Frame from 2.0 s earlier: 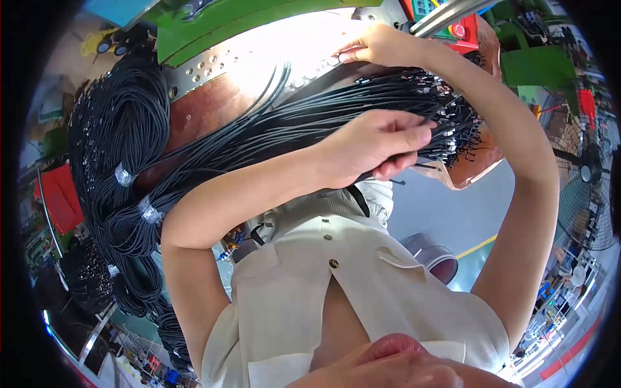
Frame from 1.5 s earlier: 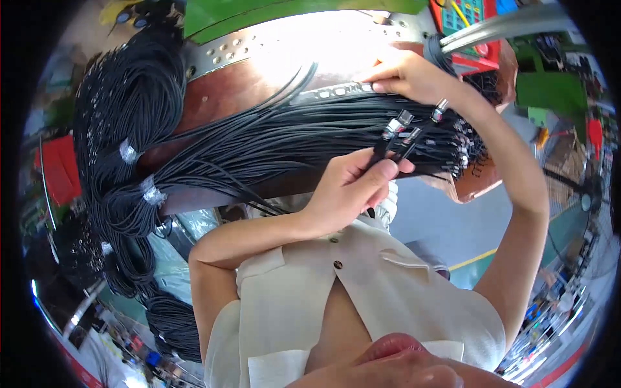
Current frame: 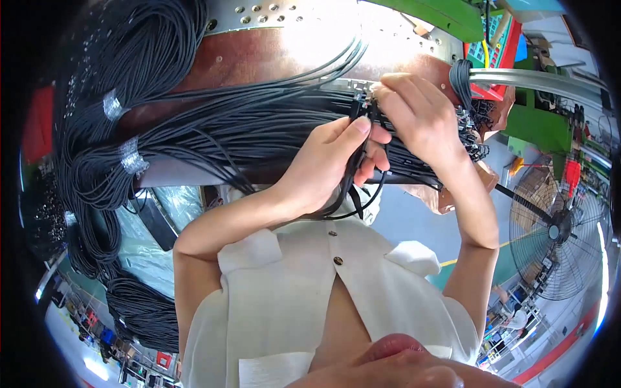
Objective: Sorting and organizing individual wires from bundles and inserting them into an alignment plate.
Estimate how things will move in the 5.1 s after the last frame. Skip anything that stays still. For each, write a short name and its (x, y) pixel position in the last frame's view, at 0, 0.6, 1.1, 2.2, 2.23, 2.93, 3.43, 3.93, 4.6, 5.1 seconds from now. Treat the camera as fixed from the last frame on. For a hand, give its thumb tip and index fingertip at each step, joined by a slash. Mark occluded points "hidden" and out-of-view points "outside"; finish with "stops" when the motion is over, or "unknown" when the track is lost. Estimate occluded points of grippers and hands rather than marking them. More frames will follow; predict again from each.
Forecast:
metal alignment plate: hidden hidden hidden hidden hidden hidden outside (354, 19) (356, 29) (356, 29)
small bunch of black cables: (320, 74) (320, 74) (320, 74) (320, 74) (320, 74) (320, 74) (353, 49) (190, 72) hidden hidden
small bunch of black cables: (357, 155) (354, 143) (377, 151) (415, 138) (418, 138) (395, 142) (395, 142) (395, 142) (345, 66) (353, 80)
black comb-shaped plastic runner: hidden hidden hidden hidden hidden hidden hidden (349, 29) (362, 44) (362, 44)
left hand: (357, 112)/(379, 132) (347, 103)/(365, 123) (381, 120)/(395, 133) (399, 119)/(409, 109) (405, 122)/(414, 113) (356, 1)/(362, 8) outside/(387, 18) (89, 27)/(114, 21) outside outside
right hand: (392, 107)/(389, 95) (389, 97)/(392, 95) (405, 105)/(405, 93) (443, 137)/(446, 124) (441, 137)/(444, 124) (425, 77)/(418, 64) outside (388, 38)/(387, 23) outside outside

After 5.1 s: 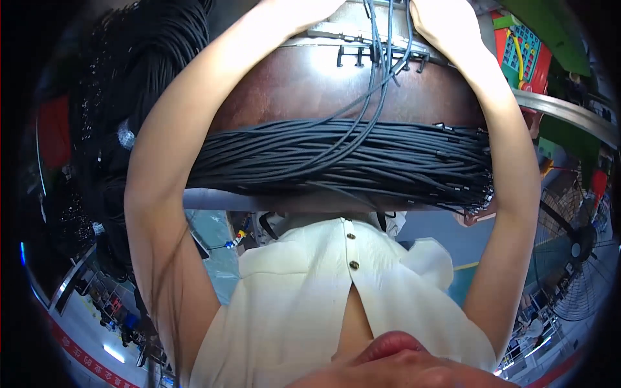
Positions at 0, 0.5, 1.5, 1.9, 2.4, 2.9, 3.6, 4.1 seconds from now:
black comb-shaped plastic runner: (382, 55) (382, 55) (382, 55) (382, 55) (382, 55) (382, 55) (382, 55) (538, 199)
left hand: outside outside (270, 189)/(269, 175) (269, 180)/(270, 165) (307, 246)/(319, 219) (280, 173)/(249, 116) (280, 135)/(285, 118) (425, 175)/(410, 152)
right hand: outside outside (434, 194)/(437, 183) (437, 188)/(447, 175) (512, 168)/(510, 150) (361, 180)/(339, 126) (439, 108)/(444, 87) (540, 191)/(542, 176)

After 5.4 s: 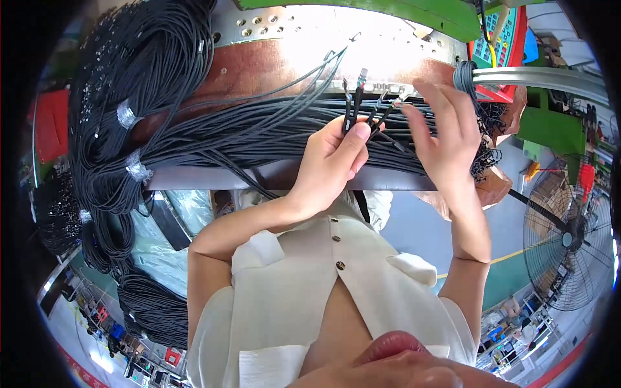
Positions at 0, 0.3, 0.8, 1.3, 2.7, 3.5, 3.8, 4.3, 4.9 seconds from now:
metal alignment plate: (378, 87) (378, 87) (378, 87) (378, 87) (378, 87) (374, 82) (379, 81) (379, 81) (351, 74)
small bunch of black cables: (310, 85) (310, 85) (310, 85) (310, 85) (310, 85) (310, 85) (332, 63) (313, 93) hidden
small bunch of black cables: (357, 118) (307, 123) (331, 131) (342, 127) (384, 148) (381, 135) (382, 136) (382, 136) (371, 136)
black comb-shaped plastic runner: hidden hidden hidden hidden hidden hidden hidden (357, 10) (352, 40)
left hand: (366, 125)/(379, 129) (319, 120)/(345, 118) (348, 116)/(370, 133) (340, 91)/(369, 96) (395, 120)/(419, 150) (308, 5)/(317, 7) outside (322, 62)/(318, 79) (357, 91)/(351, 119)
right hand: (405, 109)/(409, 93) (388, 84)/(390, 82) (372, 97)/(368, 80) (377, 88)/(372, 82) (405, 99)/(402, 85) (416, 94)/(415, 87) outside (389, 0)/(385, 4) (374, 76)/(370, 59)

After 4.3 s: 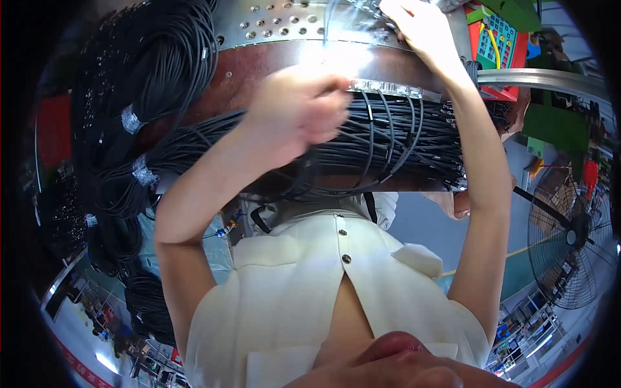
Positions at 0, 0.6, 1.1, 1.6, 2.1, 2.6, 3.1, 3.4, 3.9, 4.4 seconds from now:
metal alignment plate: (390, 88) (363, 79) hidden hidden hidden hidden hidden hidden hidden hidden
small bunch of black cables: (392, 144) (381, 139) (325, 67) (344, 74) stops
black comb-shaped plastic runner: (367, 14) (362, 44) (362, 44) (362, 44) (362, 44) (362, 44) (362, 44) (362, 44) (362, 44) (349, 50)
left hand: (334, 67)/(331, 84) (368, 95)/(361, 122) outside outside outside outside (261, 210)/(261, 200) (260, 186)/(259, 178) (267, 182)/(264, 173) (379, 166)/(361, 112)
right hand: (398, 4)/(394, 7) (384, 80)/(381, 63) outside outside outside outside/(400, 3) (444, 193)/(435, 180) (423, 181)/(430, 170) (445, 183)/(451, 169) (365, 59)/(381, 32)

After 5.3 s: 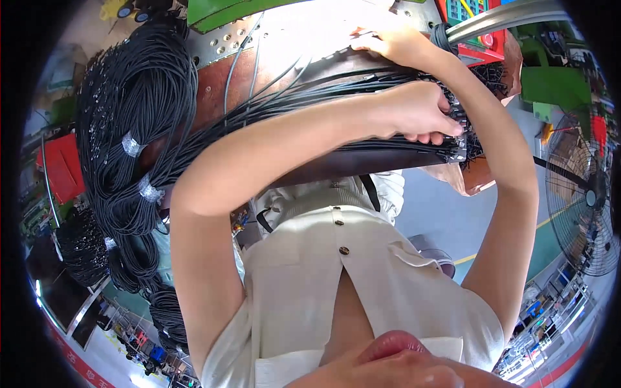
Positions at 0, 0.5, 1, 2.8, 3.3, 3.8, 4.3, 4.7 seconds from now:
metal alignment plate: (335, 50) (348, 73) stops
small bunch of black cables: (262, 85) (262, 85) (262, 85) (262, 85) (262, 85) (293, 71) (301, 58) (293, 76)
small bunch of black cables: (441, 118) (356, 118) (326, 133) (379, 110) (391, 126) (378, 126) stops
left hand: (461, 135)/(442, 128) (357, 120)/(368, 129) (296, 106)/(323, 113) (372, 126)/(396, 154) (353, 127)/(360, 102) (323, 17)/(322, 17) outside (298, 51)/(313, 69)
right hand: (358, 48)/(354, 33) (396, 81)/(391, 70) (336, 80)/(346, 76) (386, 67)/(384, 56) (397, 71)/(398, 64) (361, 42)/(361, 48) outside outside

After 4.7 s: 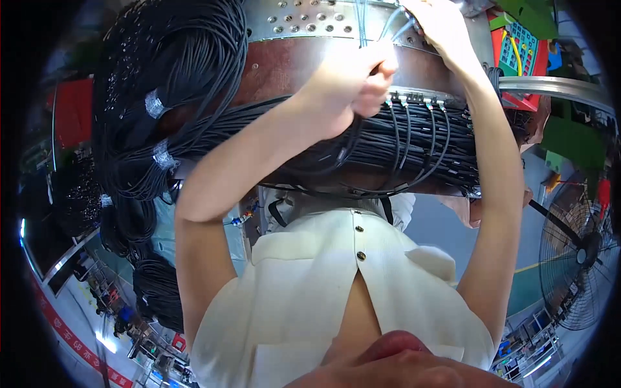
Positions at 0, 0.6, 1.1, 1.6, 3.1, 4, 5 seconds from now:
metal alignment plate: (412, 97) (396, 87) hidden hidden hidden hidden hidden
small bunch of black cables: (412, 147) (407, 148) (345, 68) (364, 80) stops
black comb-shaped plastic runner: hidden (379, 46) (379, 46) (379, 46) (379, 46) (379, 46) (531, 154)
left hand: (374, 57)/(385, 81) (341, 87)/(352, 104) outside outside (278, 188)/(275, 186) (299, 207)/(309, 199) (296, 124)/(294, 111)
right hand: outside (411, 91)/(402, 78) outside outside (436, 196)/(443, 186) (512, 178)/(512, 169) (529, 157)/(544, 139)

